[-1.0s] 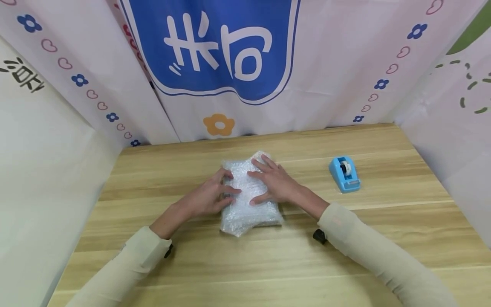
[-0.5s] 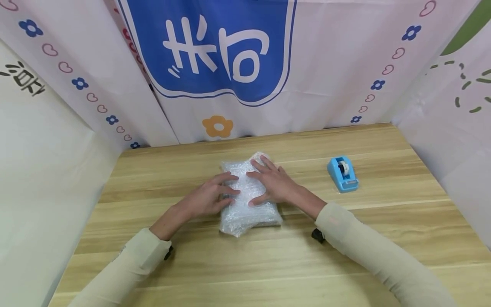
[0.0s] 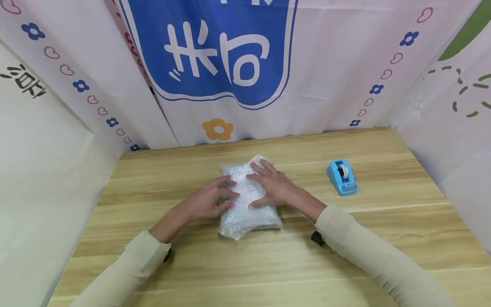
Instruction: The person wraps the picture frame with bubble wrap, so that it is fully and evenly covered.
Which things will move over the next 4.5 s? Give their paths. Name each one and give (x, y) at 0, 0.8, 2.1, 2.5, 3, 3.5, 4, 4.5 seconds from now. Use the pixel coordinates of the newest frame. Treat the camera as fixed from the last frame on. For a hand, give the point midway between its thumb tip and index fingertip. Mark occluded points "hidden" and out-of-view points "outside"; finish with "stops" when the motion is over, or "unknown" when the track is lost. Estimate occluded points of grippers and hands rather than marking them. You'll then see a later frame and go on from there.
right hand: (242, 191) (241, 195) (274, 177) (323, 168) (345, 170) (344, 173) (342, 174) (340, 175)

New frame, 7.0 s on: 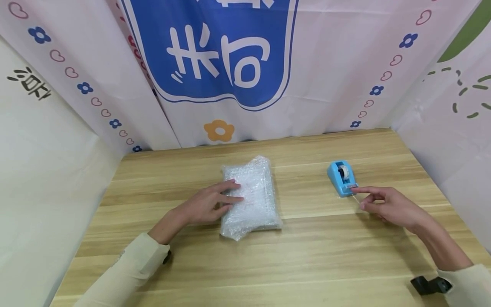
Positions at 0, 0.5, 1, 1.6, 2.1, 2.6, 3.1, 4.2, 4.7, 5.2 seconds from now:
strip of clear tape: (356, 200) (356, 199) (356, 199) (358, 204) (352, 201) (324, 189) (302, 186) (248, 196) (242, 198) (241, 195)
right hand: (349, 197) (348, 196) (347, 197) (347, 205) (345, 200) (316, 190) (293, 184) (240, 198) (233, 201) (232, 199)

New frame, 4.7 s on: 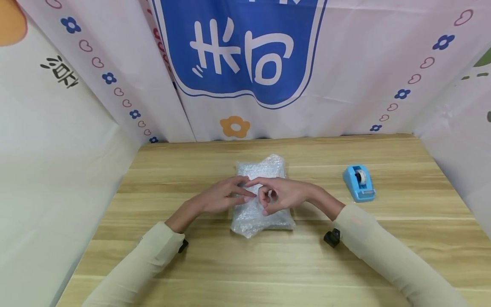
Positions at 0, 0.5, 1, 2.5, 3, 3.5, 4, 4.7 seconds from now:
right hand: (247, 199) (246, 196) (252, 195) (254, 203) (254, 205) (254, 207) (254, 204) (254, 200)

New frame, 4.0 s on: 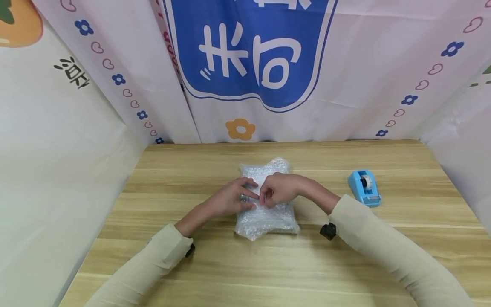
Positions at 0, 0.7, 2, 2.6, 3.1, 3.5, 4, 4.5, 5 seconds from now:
right hand: (259, 206) (259, 202) (263, 196) (266, 184) (262, 191) (261, 196) (263, 200) stops

